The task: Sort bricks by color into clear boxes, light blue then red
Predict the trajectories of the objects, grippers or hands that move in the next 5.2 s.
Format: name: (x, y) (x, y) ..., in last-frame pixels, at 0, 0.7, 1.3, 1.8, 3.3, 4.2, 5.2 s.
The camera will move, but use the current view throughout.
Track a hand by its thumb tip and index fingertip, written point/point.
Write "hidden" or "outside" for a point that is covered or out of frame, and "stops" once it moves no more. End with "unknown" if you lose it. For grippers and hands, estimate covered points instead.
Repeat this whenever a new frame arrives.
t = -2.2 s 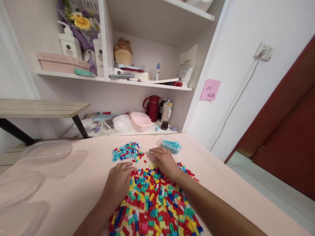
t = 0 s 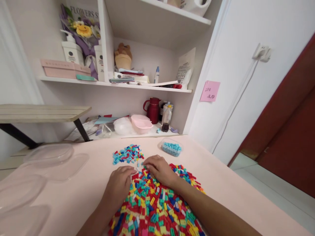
left hand: (128, 175)/(137, 173) (128, 177)/(138, 175) (129, 175)/(138, 174) (129, 175)/(137, 174) (129, 177)/(139, 176) (129, 176)/(138, 176) (108, 168)/(112, 161)
right hand: (148, 166)/(142, 166) (147, 168)/(140, 169) (156, 158)/(148, 148) (160, 156)/(151, 150) (148, 166)/(142, 167) (170, 147)/(165, 141) (150, 168)/(145, 168)

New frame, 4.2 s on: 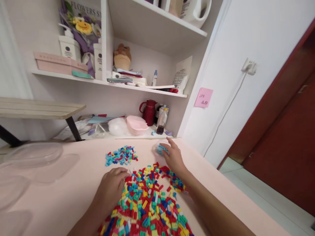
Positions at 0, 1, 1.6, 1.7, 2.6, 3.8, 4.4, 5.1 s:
small heap of mostly light blue bricks: (121, 156) (121, 156) (121, 156) (121, 156) (124, 165) (127, 170) (130, 165) (130, 165)
left hand: (121, 179)/(131, 178) (100, 169)/(104, 162) (103, 171)/(108, 161) (103, 172)/(107, 160) (98, 174)/(107, 162) (92, 174)/(99, 165) (106, 168)/(113, 162) (119, 179)/(132, 172)
right hand: (165, 150)/(160, 144) (143, 170)/(138, 170) (145, 169)/(137, 169) (144, 159)/(136, 160) (121, 174)/(115, 168) (109, 155)/(104, 153) (145, 152)/(140, 155) (146, 167)/(139, 167)

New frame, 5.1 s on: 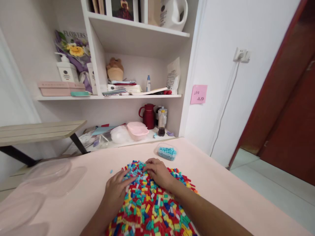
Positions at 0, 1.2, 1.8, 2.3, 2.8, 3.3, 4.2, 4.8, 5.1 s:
left hand: (124, 186)/(135, 179) (121, 182)/(130, 179) (117, 179)/(124, 178) (117, 180)/(124, 179) (117, 180)/(125, 181) (118, 181)/(125, 181) stops
right hand: (149, 172)/(142, 172) (146, 171)/(144, 172) (171, 148)/(169, 148) (156, 160)/(151, 160) (151, 171)/(145, 170) (151, 171)/(145, 173) (148, 173)/(145, 173) (160, 153)/(157, 152) (172, 147)/(170, 144)

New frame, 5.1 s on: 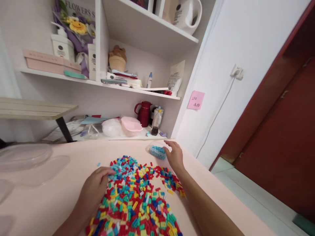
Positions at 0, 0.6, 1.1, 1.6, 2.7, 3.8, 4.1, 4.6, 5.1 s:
right hand: (166, 146)/(164, 143) (141, 167)/(136, 164) (139, 169)/(131, 169) (140, 169)/(131, 171) (142, 169)/(140, 168) (137, 170)/(137, 169) (159, 148)/(157, 148) (168, 143)/(164, 143) (137, 173)/(131, 174)

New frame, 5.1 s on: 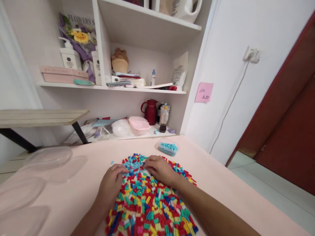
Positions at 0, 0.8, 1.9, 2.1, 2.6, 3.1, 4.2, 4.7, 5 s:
right hand: (148, 169)/(142, 171) (149, 169)/(145, 171) (157, 158)/(152, 154) (155, 162)/(153, 155) (156, 157)/(151, 153) (158, 159)/(156, 162) (171, 148)/(169, 147) (173, 150)/(171, 148) (173, 154)/(169, 150)

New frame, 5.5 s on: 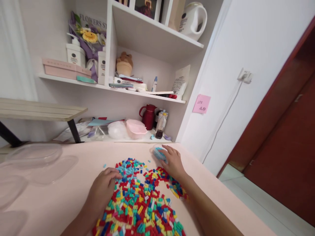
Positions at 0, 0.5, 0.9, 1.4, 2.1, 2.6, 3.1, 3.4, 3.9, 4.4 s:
right hand: (164, 160)/(159, 152) (150, 166)/(146, 168) (155, 162)/(147, 157) (159, 160)/(153, 158) (148, 169)/(145, 171) (160, 155)/(157, 155) (152, 163)/(147, 161) (140, 180)/(129, 179) (144, 172)/(138, 167) (143, 172)/(138, 168)

